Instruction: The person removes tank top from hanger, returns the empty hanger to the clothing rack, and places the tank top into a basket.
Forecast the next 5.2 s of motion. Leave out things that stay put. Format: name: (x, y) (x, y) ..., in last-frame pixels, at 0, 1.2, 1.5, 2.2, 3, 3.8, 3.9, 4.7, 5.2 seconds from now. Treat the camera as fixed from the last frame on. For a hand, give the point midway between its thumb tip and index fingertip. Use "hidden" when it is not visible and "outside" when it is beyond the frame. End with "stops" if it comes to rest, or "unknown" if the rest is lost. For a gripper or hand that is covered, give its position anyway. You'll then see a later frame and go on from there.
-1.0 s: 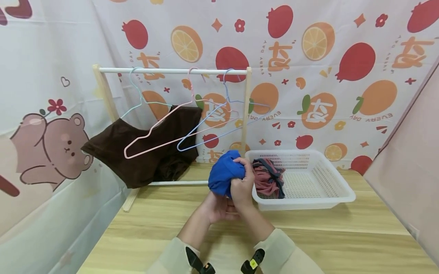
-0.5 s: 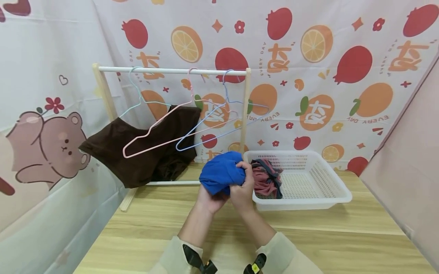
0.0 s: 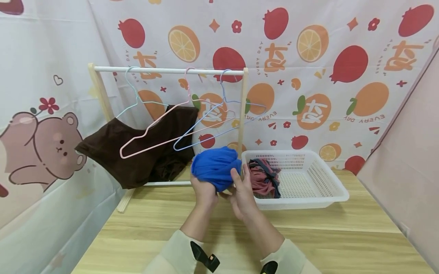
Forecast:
blue garment: (215, 168) (255, 177) (265, 173) (287, 158) (287, 178) (284, 180) stops
left hand: (195, 158) (239, 186) (246, 181) (269, 182) unknown
right hand: (228, 165) (239, 167) (251, 163) (275, 148) (272, 164) (270, 171) (267, 170) (266, 178) (263, 178)

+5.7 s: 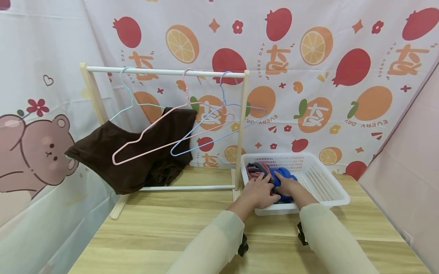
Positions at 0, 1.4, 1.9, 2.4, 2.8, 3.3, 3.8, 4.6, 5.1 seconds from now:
left hand: (266, 192) (235, 182) (191, 182) (127, 168) (101, 138) (110, 105) (117, 100) (123, 105) (113, 100)
right hand: (263, 180) (238, 149) (225, 143) stops

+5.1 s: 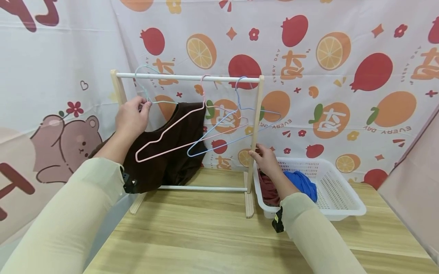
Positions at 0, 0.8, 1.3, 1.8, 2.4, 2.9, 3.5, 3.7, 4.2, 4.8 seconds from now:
brown tank top: (158, 150) (165, 178) (171, 183) (171, 178) (174, 181) (185, 188) (188, 194) (189, 195) (194, 190) (199, 189)
mint green hanger: (152, 115) (170, 160) (182, 175) (188, 180) (191, 179) (192, 176) (199, 177) (200, 175) (197, 167) (199, 164)
left hand: (136, 103) (156, 155) (171, 168) (177, 178) (181, 178) (180, 175) (188, 172) (189, 171) (188, 164) (188, 160)
right hand: (239, 147) (239, 147) (246, 150) (248, 157) (242, 163) (223, 170) (216, 176) (218, 175) (228, 169) (237, 163)

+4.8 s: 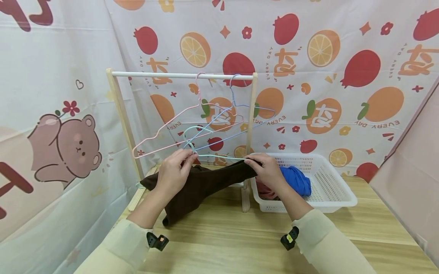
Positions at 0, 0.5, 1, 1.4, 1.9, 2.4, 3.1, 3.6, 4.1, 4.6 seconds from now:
brown tank top: (196, 186) (199, 184) (201, 182) (204, 180) (205, 180) (206, 182) (208, 187) stops
mint green hanger: (195, 161) (195, 161) (193, 160) (194, 160) (196, 160) (201, 161) (210, 160) (214, 160) (217, 160) (218, 159)
left hand: (184, 158) (183, 156) (180, 155) (180, 155) (184, 155) (188, 156) (199, 153) (203, 151) stops
right hand: (233, 160) (242, 157) (247, 154) (252, 154) (251, 158) (246, 163) (231, 171) (223, 177) (214, 181) (217, 175)

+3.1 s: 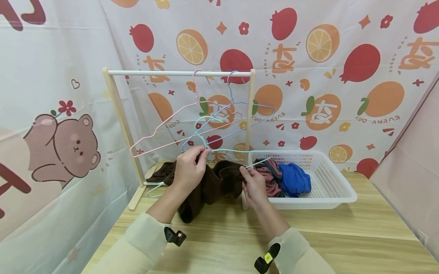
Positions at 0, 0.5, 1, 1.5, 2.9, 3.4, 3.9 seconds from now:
brown tank top: (207, 186) (208, 189) (208, 190) (207, 190) (205, 196) (204, 198) (200, 197)
mint green hanger: (209, 159) (213, 159) (215, 159) (217, 158) (225, 154) (226, 150) (217, 138)
left hand: (197, 152) (202, 150) (204, 150) (203, 148) (211, 146) (209, 141) (190, 126)
right hand: (231, 170) (222, 175) (213, 181) (216, 174) (202, 172) (198, 180) (195, 188)

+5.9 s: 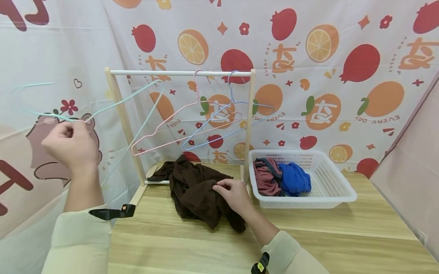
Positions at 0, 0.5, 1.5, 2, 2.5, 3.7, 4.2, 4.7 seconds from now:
brown tank top: (199, 193) (200, 192) (198, 192) (200, 192) (208, 193) (221, 187) stops
mint green hanger: (107, 135) (147, 119) (162, 122) (165, 120) stops
left hand: (64, 126) (129, 104) (144, 103) (132, 94) (178, 155) (228, 192) (211, 182) (200, 175)
right hand: (202, 187) (204, 188) (203, 189) (206, 187) (219, 177) (225, 172) (248, 178) (252, 183)

